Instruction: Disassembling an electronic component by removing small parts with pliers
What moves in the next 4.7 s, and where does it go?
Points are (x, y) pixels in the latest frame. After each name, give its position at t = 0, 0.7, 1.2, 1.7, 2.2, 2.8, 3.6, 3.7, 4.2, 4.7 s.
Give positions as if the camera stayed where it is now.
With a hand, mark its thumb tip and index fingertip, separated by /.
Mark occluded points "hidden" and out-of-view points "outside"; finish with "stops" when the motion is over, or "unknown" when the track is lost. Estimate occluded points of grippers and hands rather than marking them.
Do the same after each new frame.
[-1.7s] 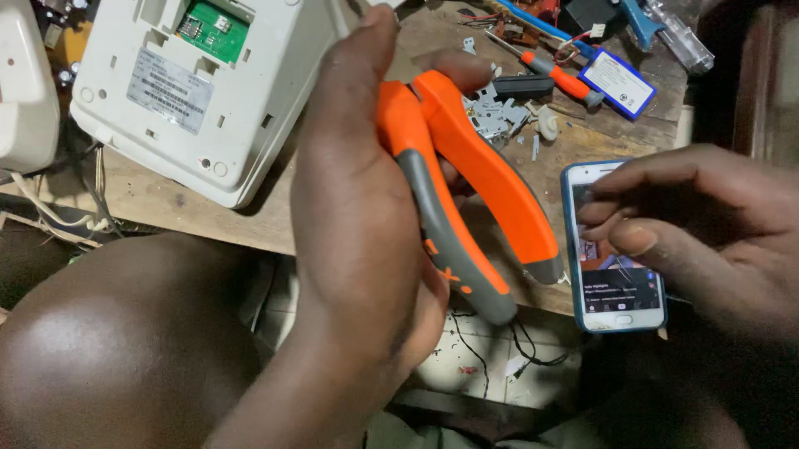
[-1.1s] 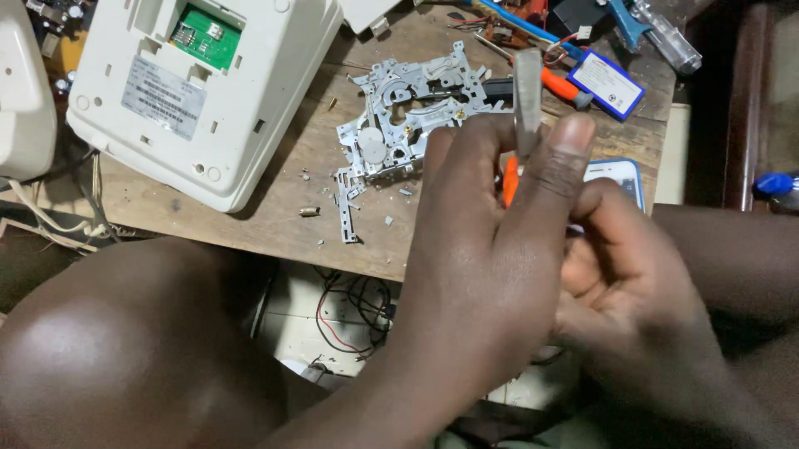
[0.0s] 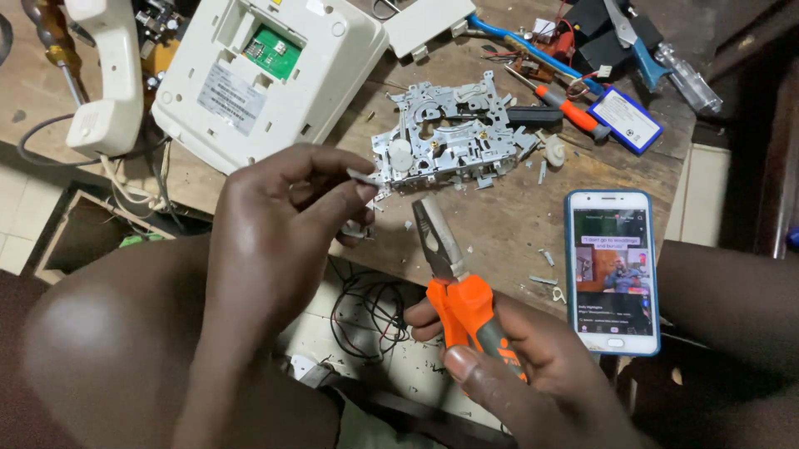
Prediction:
orange-handled pliers: (459, 297) (442, 305) (450, 302) (455, 298) (459, 282) (461, 277) (474, 274) (467, 273) (481, 268) (485, 270)
small bent metal bracket: (363, 180) (404, 189) (405, 198) (415, 201) (408, 206) (410, 204) (394, 189) (392, 187) (383, 178) (405, 186)
left hand: (368, 189)/(375, 170) (388, 195)/(405, 167) (384, 204)/(405, 179) (392, 205)/(419, 186) (393, 202)/(420, 183) (388, 212)/(424, 178) (375, 229)/(438, 186) (374, 227)/(434, 183) (386, 192)/(408, 149) (399, 191)/(428, 165)
right hand: (454, 354)/(420, 320) (441, 358)/(405, 344) (447, 358)/(410, 312) (452, 345)/(415, 318) (455, 332)/(420, 316) (465, 323)/(423, 312) (486, 293)/(461, 334) (472, 299)/(445, 334) (489, 295)/(440, 303) (485, 309)/(442, 297)

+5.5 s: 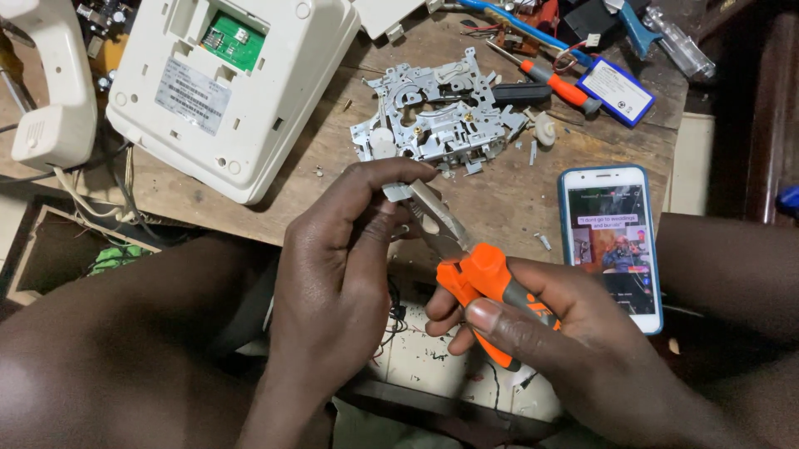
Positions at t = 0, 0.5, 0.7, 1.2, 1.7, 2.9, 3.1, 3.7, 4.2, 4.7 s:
orange-handled pliers: (474, 269) (478, 268) (480, 270) (453, 322) (450, 320) (485, 269) (481, 265) (482, 268) (490, 289) (457, 313)
small bent metal bracket: (396, 192) (395, 191) (373, 208) (355, 250) (362, 247) (419, 175) (427, 180) (425, 187) (402, 221) (369, 247)
left hand: (389, 203)/(431, 176) (381, 188)/(414, 155) (324, 163)/(378, 150) (310, 177)/(473, 198) (316, 174)/(480, 175) (412, 191)/(420, 143) (413, 194)/(429, 151) (412, 195)/(430, 153) (365, 203)/(413, 192) (341, 248)/(384, 217)
right hand: (473, 313)/(437, 305) (475, 289)/(465, 329) (493, 291)/(475, 339) (462, 329)/(467, 404) (459, 331)/(452, 393) (495, 297)/(439, 313) (496, 294)/(438, 294) (491, 295)/(452, 330) (492, 298)/(492, 370) (452, 324)/(463, 392)

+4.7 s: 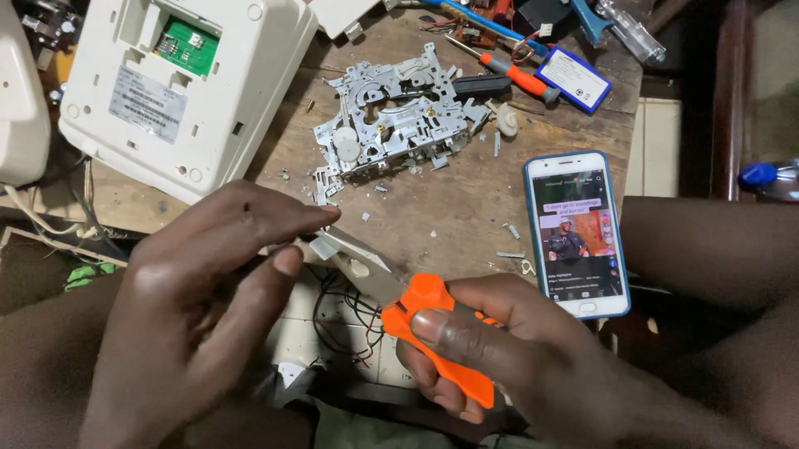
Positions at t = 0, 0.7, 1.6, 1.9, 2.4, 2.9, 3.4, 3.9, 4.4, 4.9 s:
orange-handled pliers: (417, 307) (421, 373) (447, 246) (443, 258) (453, 291) (478, 261) (482, 267) (472, 290) (446, 320) (418, 317)
small bent metal bracket: (321, 247) (301, 346) (382, 158) (338, 167) (318, 212) (312, 180) (338, 169) (314, 207) (313, 282) (336, 266)
right hand: (410, 319)/(428, 385) (430, 390)/(438, 427) (465, 260)/(421, 305) (465, 273)/(447, 346) (479, 300)/(465, 374) (506, 280)/(485, 356) (511, 285)/(479, 362) (493, 309)/(488, 398) (447, 331)/(473, 400) (420, 323)/(426, 396)

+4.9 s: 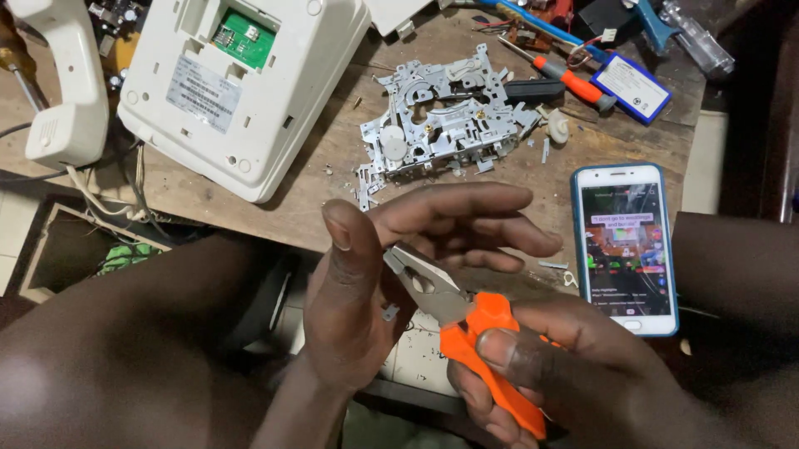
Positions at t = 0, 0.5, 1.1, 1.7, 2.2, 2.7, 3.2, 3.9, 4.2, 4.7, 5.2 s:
orange-handled pliers: (474, 327) (488, 273) (503, 232) (521, 216) (518, 221) (512, 223) (491, 253) (482, 214) (472, 200) (498, 171) (466, 204)
small bent metal bracket: (391, 268) (410, 181) (441, 206) (472, 232) stops
silver metal mechanism chassis: (444, 115) (444, 115) (444, 115) (444, 115) (444, 115) (435, 128) (415, 131) (406, 133) (405, 132) (394, 130) (393, 120)
slotted flat metal lever plate: (366, 187) hidden hidden (371, 207) (361, 176) (360, 192) (345, 206) (361, 211) (367, 212) (378, 215) (373, 216)
left hand: (338, 212)/(524, 201) (431, 182)/(455, 174) (400, 199)/(390, 165) (362, 189)/(344, 171) (360, 202)/(337, 161) (355, 189)/(363, 161) (340, 176)/(341, 168) (340, 193)/(347, 164) (350, 189)/(361, 171) (362, 197)/(371, 189) (360, 179)/(365, 192)
right hand: (481, 335)/(478, 408) (491, 301)/(446, 320) (495, 290)/(474, 268) (512, 272)/(490, 256) (508, 279)/(490, 263) (508, 281)/(482, 262) (497, 282)/(455, 287) (491, 240)/(451, 229) (478, 217)/(430, 194) (504, 196)/(465, 155) (463, 217)/(428, 203)

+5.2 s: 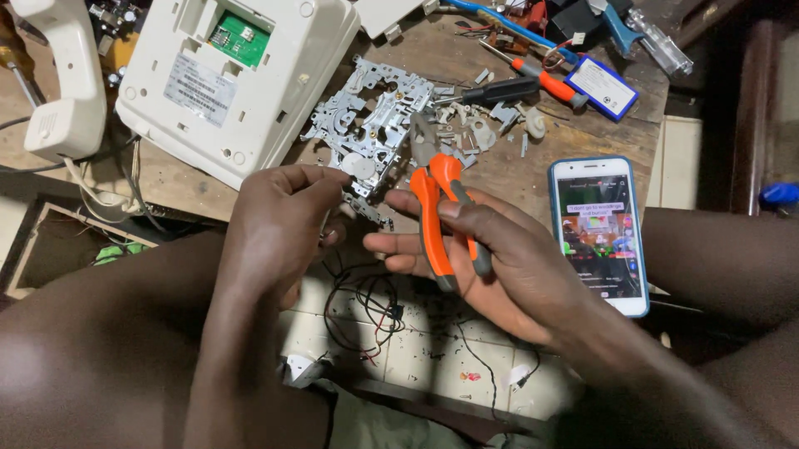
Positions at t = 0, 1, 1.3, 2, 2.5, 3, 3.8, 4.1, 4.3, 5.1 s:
orange-handled pliers: (441, 195) (463, 224) (465, 223) (465, 219) (369, 231) (365, 234) (378, 228) (407, 240) (421, 252) (416, 306)
slotted flat metal lever plate: (356, 210) (332, 190) (345, 182) hidden hidden hidden (393, 183) (429, 189) (451, 199) (368, 160)
left hand: (343, 173)/(348, 186) (332, 166)/(343, 133) (336, 146)/(338, 113) (448, 187)/(464, 156) (289, 139)/(329, 156) (295, 140)/(330, 151) (327, 148)/(372, 167) (381, 164)/(420, 179) (411, 171)/(446, 189) (360, 165)/(350, 136)
right hand: (437, 206)/(406, 194) (474, 274)/(415, 227) (475, 257)/(418, 230) (446, 303)/(475, 264) (653, 236)/(666, 183) (642, 249)/(637, 167) (563, 220)/(571, 207) (439, 290)/(469, 289) (419, 304)/(431, 298) (423, 344)/(426, 371)

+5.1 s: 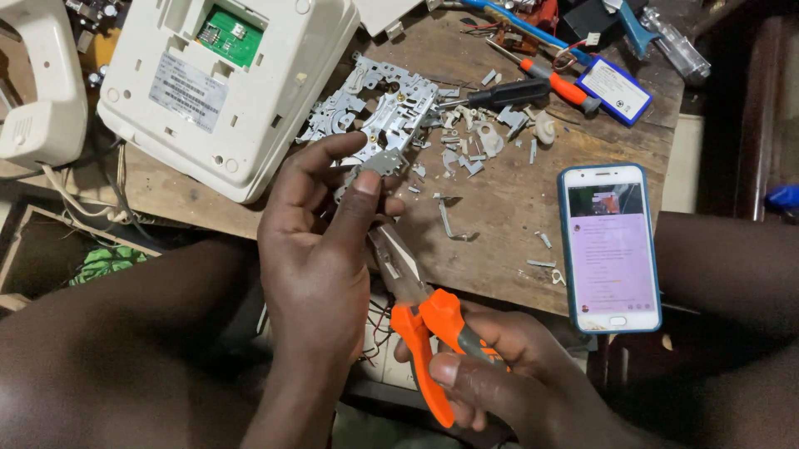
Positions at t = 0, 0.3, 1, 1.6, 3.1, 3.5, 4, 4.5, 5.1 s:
orange-handled pliers: (427, 319) (442, 309) (449, 298) (448, 298) (451, 288) (451, 287) (457, 280) (461, 274) (424, 237)
slotted flat metal lever plate: (378, 168) (374, 172) (379, 175) (383, 176) (400, 173) (399, 172) (407, 172) hidden hidden
left hand: (370, 174)/(358, 141) (383, 175)/(367, 156) (385, 179)/(388, 165) (388, 179)/(399, 170) (390, 179)/(409, 174) (391, 180)/(412, 173) (395, 178)/(418, 175) (435, 196)/(435, 166) (368, 168)/(360, 158)
right hand: (435, 362)/(438, 389) (451, 347)/(412, 354) (456, 343)/(421, 348) (453, 350)/(430, 360) (460, 341)/(418, 339) (460, 340)/(419, 335) (467, 329)/(419, 322) (470, 323)/(431, 325) (634, 170)/(614, 161)

